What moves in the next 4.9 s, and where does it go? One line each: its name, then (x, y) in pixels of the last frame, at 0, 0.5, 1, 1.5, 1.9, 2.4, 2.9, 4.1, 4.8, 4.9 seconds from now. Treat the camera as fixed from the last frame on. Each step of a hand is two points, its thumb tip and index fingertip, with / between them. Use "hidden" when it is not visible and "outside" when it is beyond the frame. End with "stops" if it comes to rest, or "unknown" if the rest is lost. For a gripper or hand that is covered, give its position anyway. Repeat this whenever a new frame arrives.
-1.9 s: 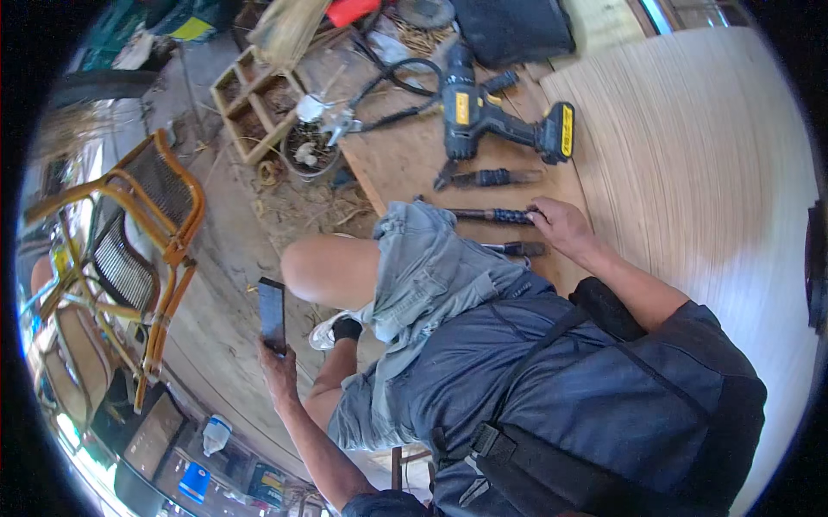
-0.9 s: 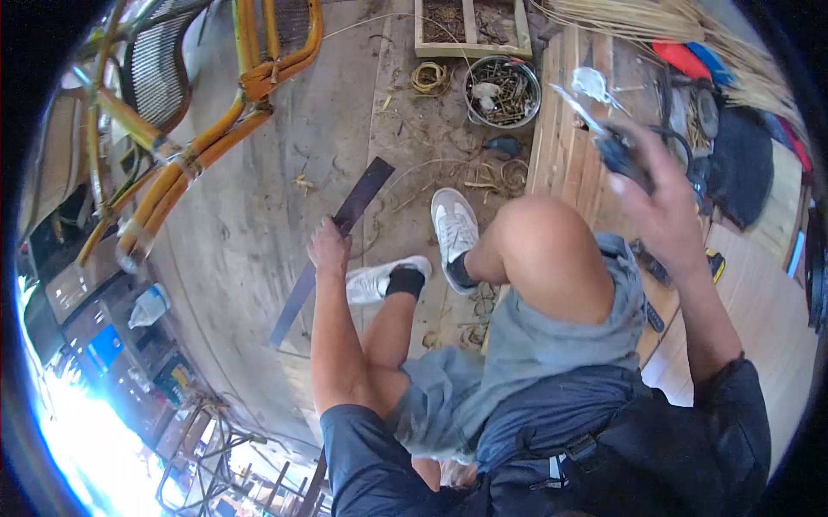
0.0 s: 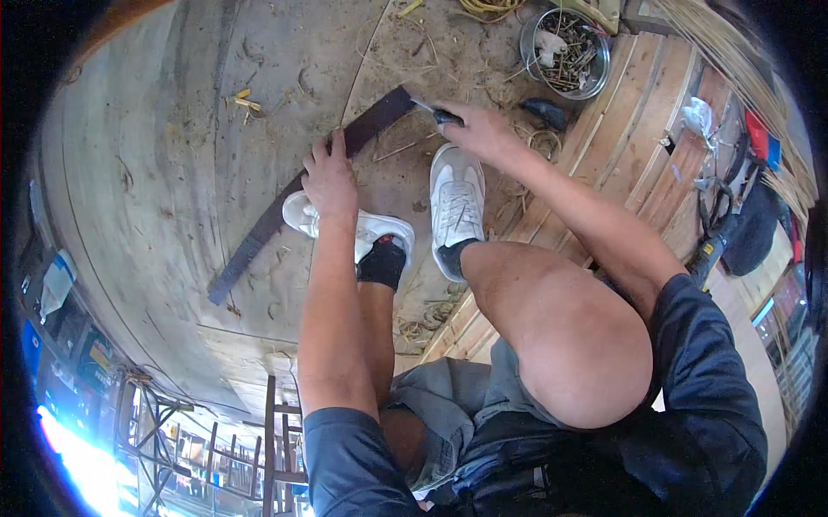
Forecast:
long dark red-brown wooden slat: (304, 178) (304, 175) (301, 175) (298, 178) (297, 184) (298, 181) (281, 173) stops
black-handled knife: (437, 112) (432, 113) (426, 111) (424, 98) (426, 111) (432, 118) (427, 111) (408, 89) (416, 94) (418, 94)
hammer with black grip: hidden hidden hidden hidden hidden hidden hidden (637, 299) (476, 141) (467, 137)
left hand: (341, 162)/(338, 133) (345, 163)/(336, 132) (347, 158)/(340, 130) (345, 153)/(340, 127) (347, 153)/(340, 124) (349, 161)/(339, 132) (431, 144)/(416, 110) (413, 99)/(407, 77) (421, 100)/(417, 76) (421, 101)/(418, 77)
right hand: (446, 131)/(438, 110) (438, 129)/(428, 105) (431, 126)/(426, 111) (431, 112)/(428, 104) (431, 117)/(431, 109) (439, 136)/(426, 108) (428, 108)/(443, 95) (634, 313)/(642, 296) (479, 171)/(487, 170) (477, 168)/(485, 167)

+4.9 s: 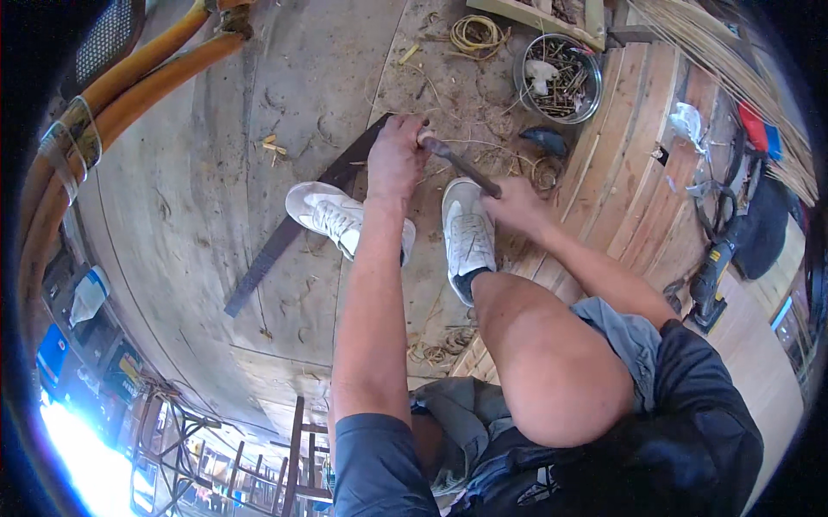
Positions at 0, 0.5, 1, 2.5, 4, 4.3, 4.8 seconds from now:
long dark red-brown wooden slat: (304, 209) (304, 209) (304, 209) (304, 209) (304, 209) (303, 211) (249, 194)
black-handled knife: (423, 136) (425, 137) (422, 140) (428, 123) (458, 137) (462, 149) (464, 149)
hammer with black grip: (471, 172) (483, 178) (475, 175) (500, 136) stops
left hand: (427, 141)/(422, 119) (430, 147)/(425, 121) (429, 145)/(422, 121) (417, 124)/(441, 113) (430, 155)/(418, 148) (377, 161)/(359, 134) (276, 156)/(249, 132)
right hand: (483, 200)/(491, 198) (481, 201)/(490, 200) (483, 200)/(489, 195) (431, 130)/(435, 108) (466, 166)/(470, 136) (485, 165)/(482, 148) (483, 156)/(483, 151)

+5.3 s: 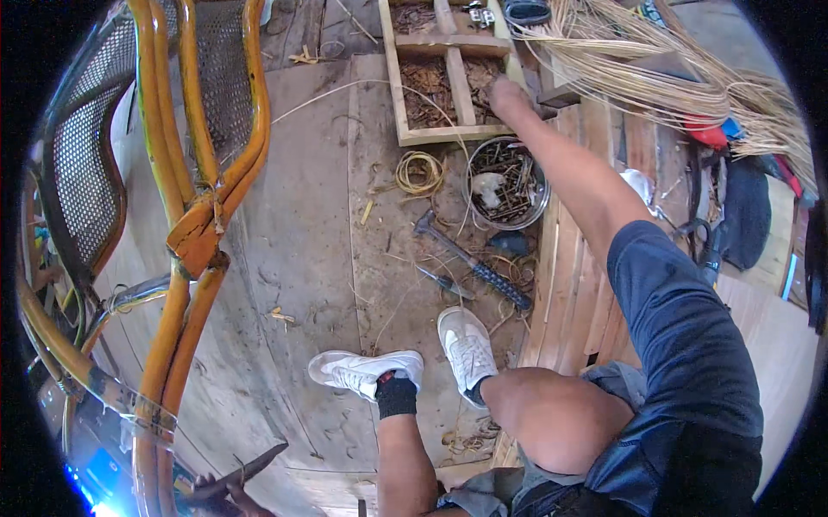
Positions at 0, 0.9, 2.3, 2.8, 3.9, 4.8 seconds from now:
long dark red-brown wooden slat: (239, 476) outside outside stops
hammer with black grip: (470, 260) (470, 260) (470, 260) (468, 257) (687, 328) outside
small flat rusty metal blade: (489, 93) (600, 332) outside outside outside outside
right hand: (494, 94)/(495, 93) (607, 348)/(582, 302) outside (486, 266)/(490, 248) (650, 393)/(658, 369) outside

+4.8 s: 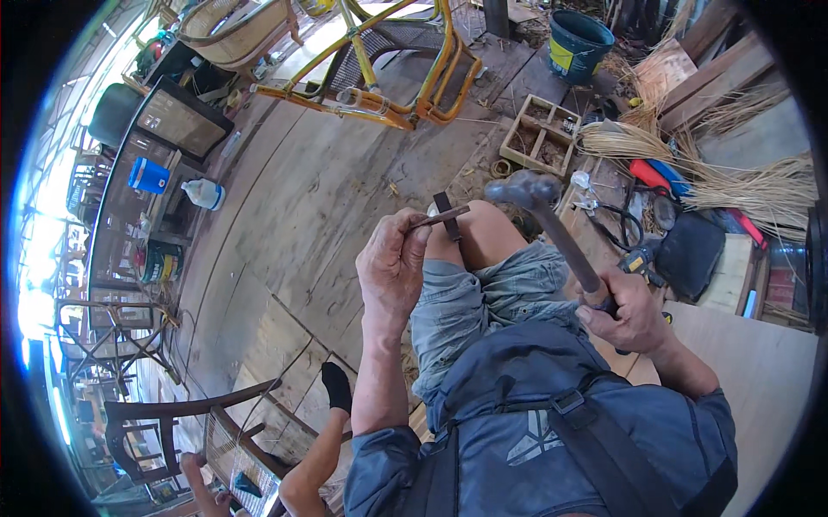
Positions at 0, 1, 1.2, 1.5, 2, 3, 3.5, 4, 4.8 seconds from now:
long dark red-brown wooden slat: (448, 217) (448, 217) (448, 217) (448, 217) (448, 217) (448, 217) (408, 245) (382, 277) (384, 282)
hammer with black grip: (569, 252) (526, 250) (682, 232) (565, 213) (687, 233) (548, 216) (396, 202) (361, 250) (357, 253)
small flat rusty metal blade: (440, 217) (430, 216) (444, 209) (441, 215) (447, 210) (444, 223) (387, 262) (363, 302) (359, 311)
left hand: (426, 228)/(418, 219) (420, 226)/(415, 215) (427, 222)/(423, 211) (425, 228)/(420, 216) (429, 226)/(427, 214) (429, 237)/(423, 223) (409, 282)/(381, 252) (394, 303)/(362, 291) (392, 309)/(372, 316)
right hand: (581, 318)/(581, 286) (569, 303)/(574, 290) (607, 314)/(594, 301) (585, 276)/(583, 275) (609, 297)/(597, 292) (574, 265)/(587, 257) (430, 244)/(416, 217) (409, 281)/(393, 256) (406, 279)/(395, 260)

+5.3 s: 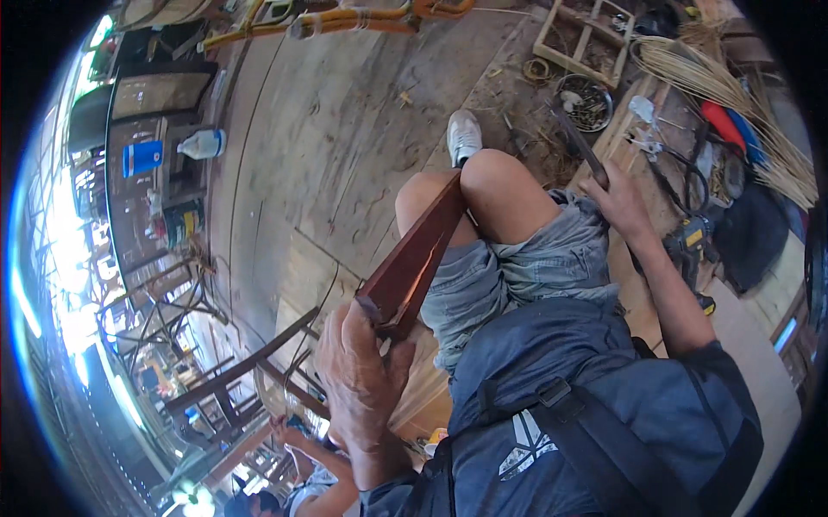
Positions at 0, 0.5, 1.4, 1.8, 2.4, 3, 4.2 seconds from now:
long dark red-brown wooden slat: (414, 258) (446, 248) (427, 270) (410, 300) (420, 299) stops
hammer with black grip: (589, 155) (623, 259) (634, 259) (644, 275) (701, 363) (582, 346) (697, 427)
small flat rusty metal blade: (384, 332) (432, 289) (449, 264) (446, 269) (454, 257) (455, 250) (451, 249)
left hand: (400, 329)/(370, 299) (420, 305)/(412, 280) (424, 282)/(414, 266) (414, 302)/(400, 296) (403, 294)/(400, 290) (405, 288)/(398, 285) (417, 272)/(405, 270)
right hand: (584, 185)/(597, 177) (632, 256)/(640, 240) (637, 274)/(648, 254) (647, 268)/(653, 254) (623, 373)/(638, 352) (611, 350)/(624, 336) (593, 370)/(614, 348)

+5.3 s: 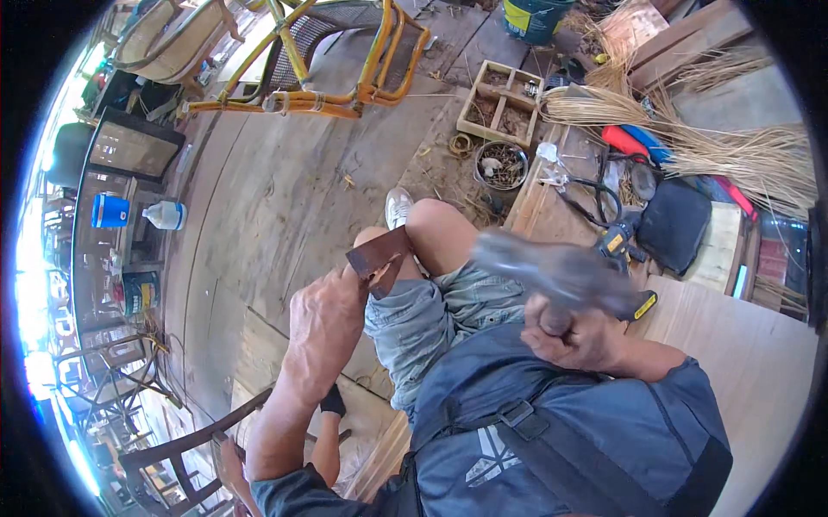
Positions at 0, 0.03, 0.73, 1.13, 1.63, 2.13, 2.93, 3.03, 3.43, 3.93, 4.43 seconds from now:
long dark red-brown wooden slat: (386, 256) (387, 255) (390, 250) (407, 227) (365, 206) (361, 226) (348, 219) (356, 213) (365, 177) (377, 195) (366, 202)
hammer with black grip: (556, 300) (537, 294) (569, 264) (559, 299) (569, 309) (579, 319) (579, 319) (579, 319) (579, 319) hidden hidden
small flat rusty metal blade: (379, 274) (382, 273) (392, 257) (392, 257) (387, 246) (372, 241) (374, 220) (377, 213) (343, 137) (321, 116) (295, 130)
left hand: (359, 286)/(350, 286) (363, 284)/(353, 284) (378, 292)/(362, 231) (407, 256)/(408, 204) (358, 200)/(346, 181) (333, 221)/(324, 222) (329, 201)/(317, 208) (335, 184)/(323, 193) (323, 108)/(310, 122) (307, 76)/(286, 93) (281, 95)/(259, 110)
right hand: (514, 328)/(524, 298) (512, 328)/(520, 300) (572, 284)/(580, 278) (556, 262)/(559, 251) (395, 222)/(384, 245) (376, 244)/(384, 260) (380, 235)/(384, 227) (387, 230)/(387, 214) (365, 163)/(364, 157) (330, 134)/(335, 129) (307, 147)/(316, 143)

